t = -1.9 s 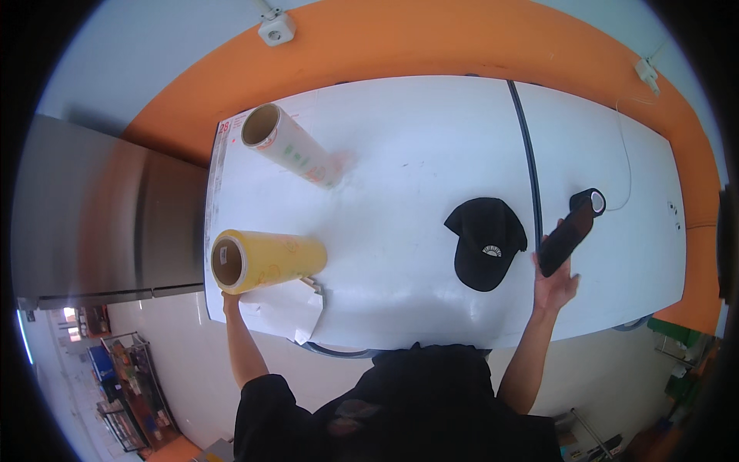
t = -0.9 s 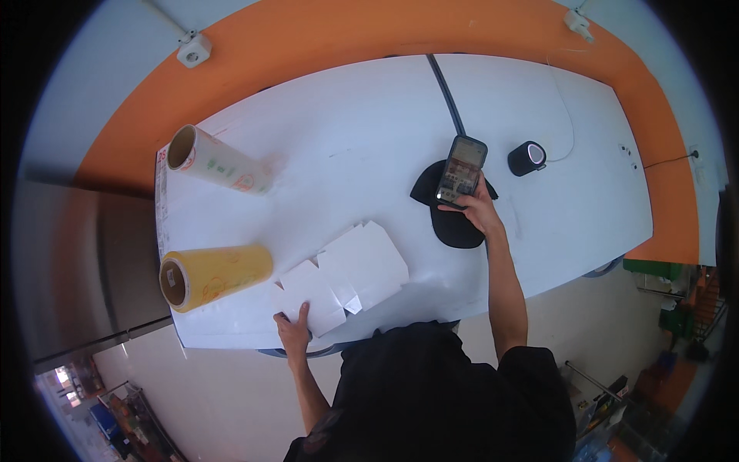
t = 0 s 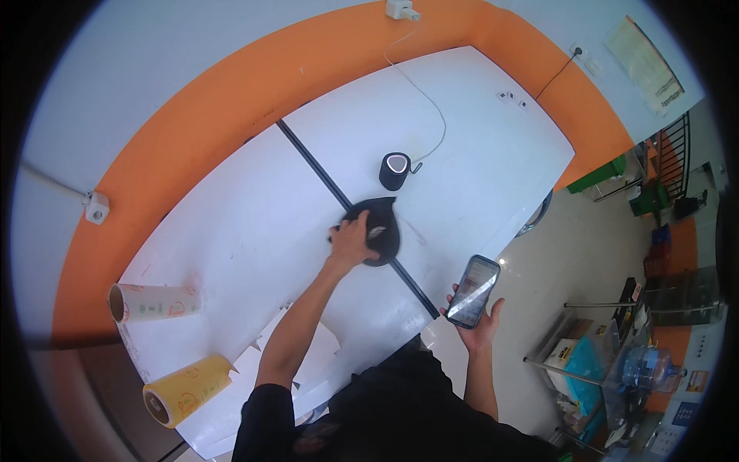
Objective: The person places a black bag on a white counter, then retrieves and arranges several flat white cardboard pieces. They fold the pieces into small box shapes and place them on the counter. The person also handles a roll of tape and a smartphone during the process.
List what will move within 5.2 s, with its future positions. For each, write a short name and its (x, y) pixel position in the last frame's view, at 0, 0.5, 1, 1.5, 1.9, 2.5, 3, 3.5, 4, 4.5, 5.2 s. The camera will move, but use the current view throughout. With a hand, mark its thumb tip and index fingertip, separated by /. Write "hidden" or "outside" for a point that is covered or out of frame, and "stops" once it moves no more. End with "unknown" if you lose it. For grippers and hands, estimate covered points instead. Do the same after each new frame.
black smartphone: (473, 291) (466, 260) (441, 245) (428, 228) (428, 221) (429, 219) (390, 258) (388, 256) (396, 257) (398, 258) (377, 266)
black baseball cap: (372, 230) (430, 211) stops
small black speaker: (394, 171) (394, 171) (383, 169) (322, 165) (235, 219) (216, 224) stops
white plastic wrap roll: (152, 303) (152, 303) (152, 303) (152, 303) (152, 303) (152, 303) (152, 303) (149, 296) (168, 194) (192, 174) (191, 179)
left hand: (381, 259)/(369, 218) (413, 214)/(383, 188) (394, 180)/(372, 158) (333, 176)/(306, 160) (250, 218)/(222, 213) (202, 259)/(180, 286) (203, 397)/(176, 406) (175, 285)/(154, 310) (197, 199)/(175, 198) (217, 198)/(198, 175) (232, 297)/(208, 289)
right hand: (505, 297)/(468, 278) (487, 259)/(460, 250) (452, 240)/(432, 238) (440, 227)/(424, 222) (439, 217)/(425, 214) (439, 213)/(425, 210) (402, 247)/(385, 253) (401, 246)/(382, 252) (409, 247)/(389, 253) (413, 247)/(391, 255) (402, 254)/(368, 257)

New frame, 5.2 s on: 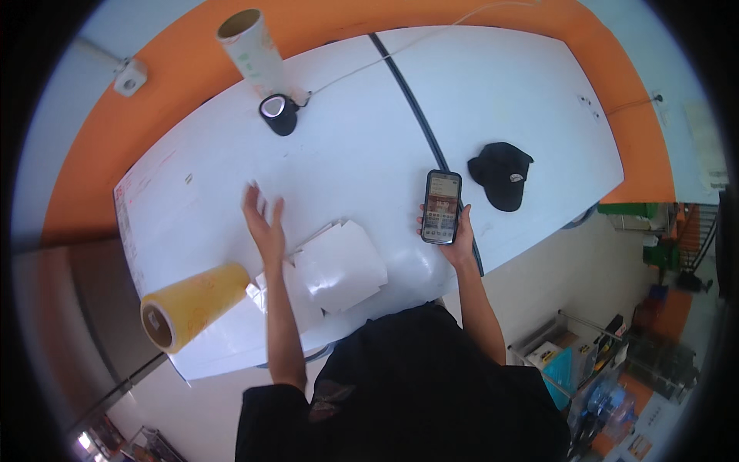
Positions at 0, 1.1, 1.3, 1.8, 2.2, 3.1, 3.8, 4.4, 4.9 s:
black smartphone: (441, 208) (358, 245) (357, 246) (361, 240) (427, 216) (439, 213) stops
yellow plastic wrap roll: (194, 305) (203, 152) (212, 129) (211, 142) (217, 150) stops
flat cardboard box blank with printed side: (323, 275) (323, 275) (323, 275) (323, 275) (323, 275) (320, 278) (313, 282) (311, 287) (304, 299)
left hand: (276, 199)/(247, 186) (260, 174)/(224, 167) (267, 156)/(228, 146) (264, 165)/(224, 152) (263, 261)/(227, 253) (323, 334)/(263, 304) (282, 315)/(260, 311) (283, 326)/(268, 320) (259, 340)/(256, 332)
right hand: (470, 204)/(434, 197) (372, 240)/(352, 240) (374, 241)/(353, 242) (388, 225)/(353, 233) (446, 204)/(431, 204) (455, 215)/(459, 209) (433, 239)/(459, 210) (441, 234)/(457, 216) (441, 233)/(455, 218)

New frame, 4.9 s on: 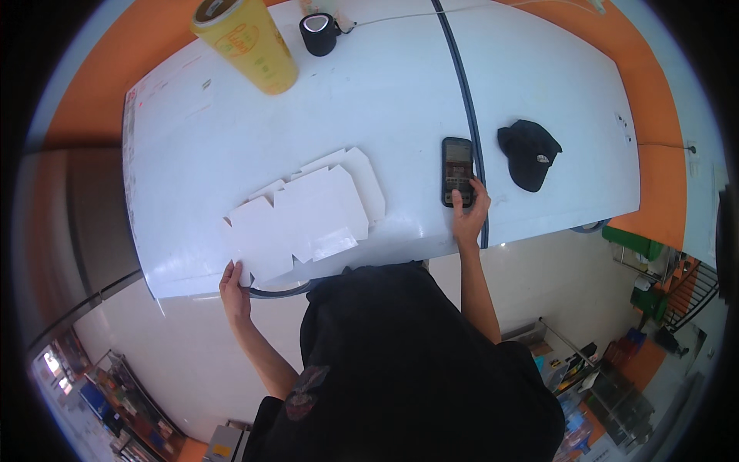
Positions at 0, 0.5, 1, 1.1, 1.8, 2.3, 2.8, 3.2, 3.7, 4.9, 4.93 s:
flat cardboard box blank with printed side: (296, 225) (292, 219) (321, 207) (332, 205) (311, 236) (312, 238) (320, 236) (318, 214) (318, 215) (308, 218) (308, 218)
left hand: (237, 263)/(237, 255) (239, 258)/(241, 242) (303, 248)/(267, 232) (313, 245)/(276, 227) (262, 262)/(247, 262) (261, 249)/(247, 249) (257, 254)/(259, 250) (264, 250)/(254, 239) (272, 255)/(262, 245) (278, 245)/(273, 243) (278, 245)/(273, 243)
right hand: (454, 192)/(472, 181) (457, 191)/(473, 180) (468, 187)/(480, 177) (469, 186)/(482, 177) (462, 191)/(479, 181) (445, 193)/(463, 179) (379, 226)/(389, 207) (378, 188)/(384, 182) (388, 184)/(387, 175) (356, 189)/(354, 181) (356, 189)/(354, 180)

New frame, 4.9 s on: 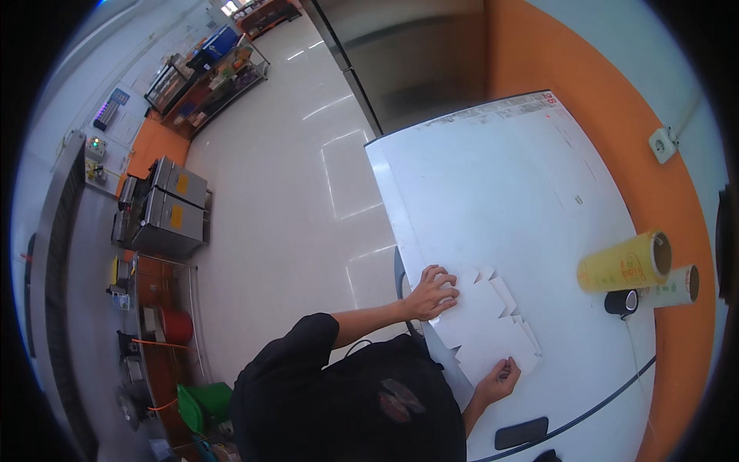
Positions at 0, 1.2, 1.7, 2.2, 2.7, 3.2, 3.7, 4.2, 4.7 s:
left hand: (455, 303)/(455, 296) (456, 300)/(455, 294) (455, 299)/(455, 292) (445, 284)/(450, 282) (444, 288)/(451, 288) (443, 286)/(452, 285) (441, 284)/(448, 284) (443, 286)/(450, 289) (436, 286)/(442, 284)

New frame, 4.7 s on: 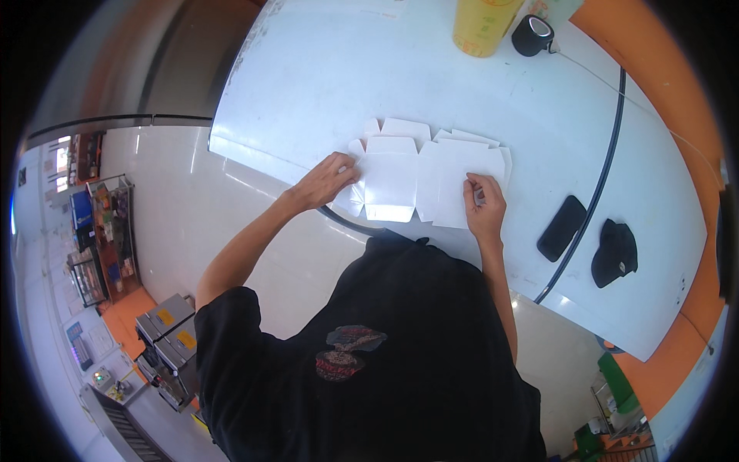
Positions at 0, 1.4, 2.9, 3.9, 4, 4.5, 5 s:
flat cardboard box blank with printed side: (425, 182) (422, 181) (432, 181) (442, 177) (438, 178) (423, 178) (432, 172)
left hand: (351, 182)/(354, 174) (349, 179)/(349, 174) (386, 177)/(392, 170) (398, 177)/(394, 170) (384, 179)/(381, 169) (360, 175)/(347, 160) (440, 180)/(438, 173)
right hand: (468, 184)/(470, 176) (416, 164)/(416, 141) (359, 161)/(368, 156) (339, 128)/(342, 126) (396, 116)/(391, 116) (521, 118)/(516, 109) (444, 177)/(445, 173)

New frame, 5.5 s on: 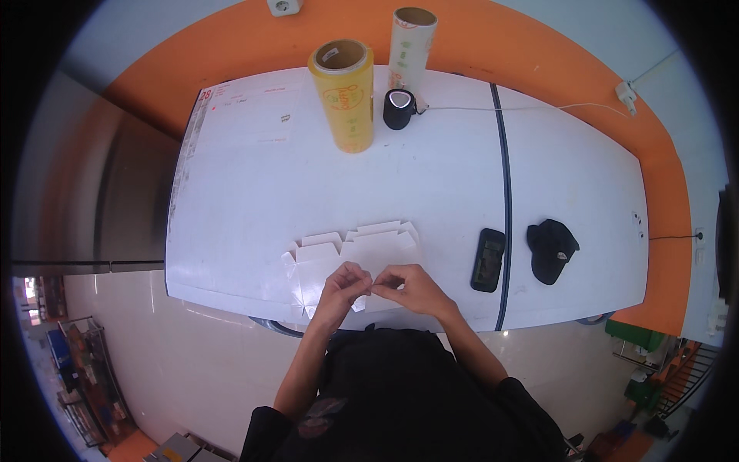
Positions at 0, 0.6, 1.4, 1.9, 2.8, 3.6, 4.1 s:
black smartphone: (487, 260) (487, 260) (487, 260) (487, 260) (487, 260) (492, 258) (484, 222)
left hand: (366, 278)/(364, 276) (368, 286)/(370, 280) (302, 266)/(304, 258) (297, 295)/(300, 288) (300, 285)/(299, 280) (289, 287)/(273, 277) (311, 286)/(284, 279)
right hand: (375, 290)/(377, 287) (376, 297)/(376, 293) (360, 79)/(359, 74) (345, 62)/(336, 57) (300, 85)/(301, 66) (474, 268)/(517, 250) (472, 259)/(504, 241)

